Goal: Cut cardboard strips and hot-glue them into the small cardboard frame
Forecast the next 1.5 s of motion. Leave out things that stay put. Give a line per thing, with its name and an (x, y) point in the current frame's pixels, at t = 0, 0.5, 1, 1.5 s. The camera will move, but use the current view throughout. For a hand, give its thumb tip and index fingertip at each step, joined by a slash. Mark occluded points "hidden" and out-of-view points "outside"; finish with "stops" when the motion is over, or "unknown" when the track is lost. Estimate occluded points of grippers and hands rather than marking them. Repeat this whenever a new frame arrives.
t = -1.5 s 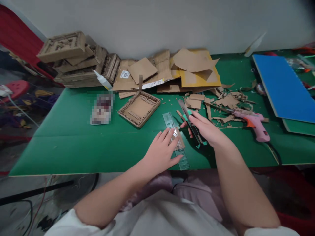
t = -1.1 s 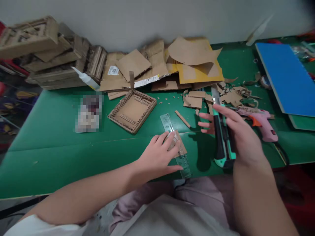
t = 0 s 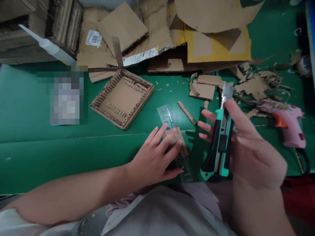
green and black utility knife: (220, 139) (264, 170) (258, 155) (251, 157)
clear plastic ruler: (175, 144) (175, 144) (176, 144) (173, 153)
small rectangular cardboard piece: (177, 144) (177, 144) (177, 144) (172, 150)
left hand: (181, 171)/(181, 143) (181, 171)/(182, 143) (181, 171)/(181, 143) (102, 133)/(82, 113)
right hand: (237, 134)/(229, 104) (237, 142)/(255, 108) (255, 156)/(227, 132) (223, 145)/(218, 128)

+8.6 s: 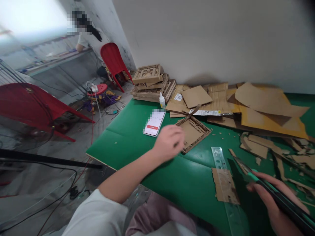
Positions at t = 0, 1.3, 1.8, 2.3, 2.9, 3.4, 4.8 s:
green and black utility knife: (281, 200) hidden (300, 223) (299, 223) (297, 223) (264, 214) (310, 227)
left hand: (182, 138)/(187, 138) (221, 185)/(226, 181) (221, 200)/(231, 190) (220, 209)/(232, 196) (224, 220)/(236, 197) unknown

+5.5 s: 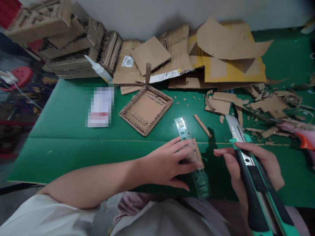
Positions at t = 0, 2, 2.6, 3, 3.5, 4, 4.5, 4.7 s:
green and black utility knife: (257, 184) (281, 189) (259, 183) (260, 181) (257, 181) stops
left hand: (188, 194)/(201, 166) (188, 188)/(201, 165) stops
right hand: (223, 155)/(237, 144) (243, 154)/(260, 142) (223, 153)/(236, 144) stops

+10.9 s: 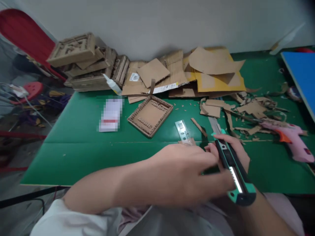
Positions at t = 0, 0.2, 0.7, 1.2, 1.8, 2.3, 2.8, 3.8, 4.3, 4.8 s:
green and black utility knife: (229, 161) (236, 165) (248, 166) (253, 166) (253, 166) (251, 165) (251, 166) (258, 167) (262, 167) (236, 174)
left hand: (206, 181)/(203, 177) (192, 157)/(190, 155) (200, 175)/(195, 155) stops
right hand: (209, 145)/(214, 137) (211, 145)/(217, 137) (222, 140)/(226, 136) (222, 144)/(230, 136) (223, 144)/(230, 136) (220, 144)/(229, 136) (220, 145)/(228, 136) unknown

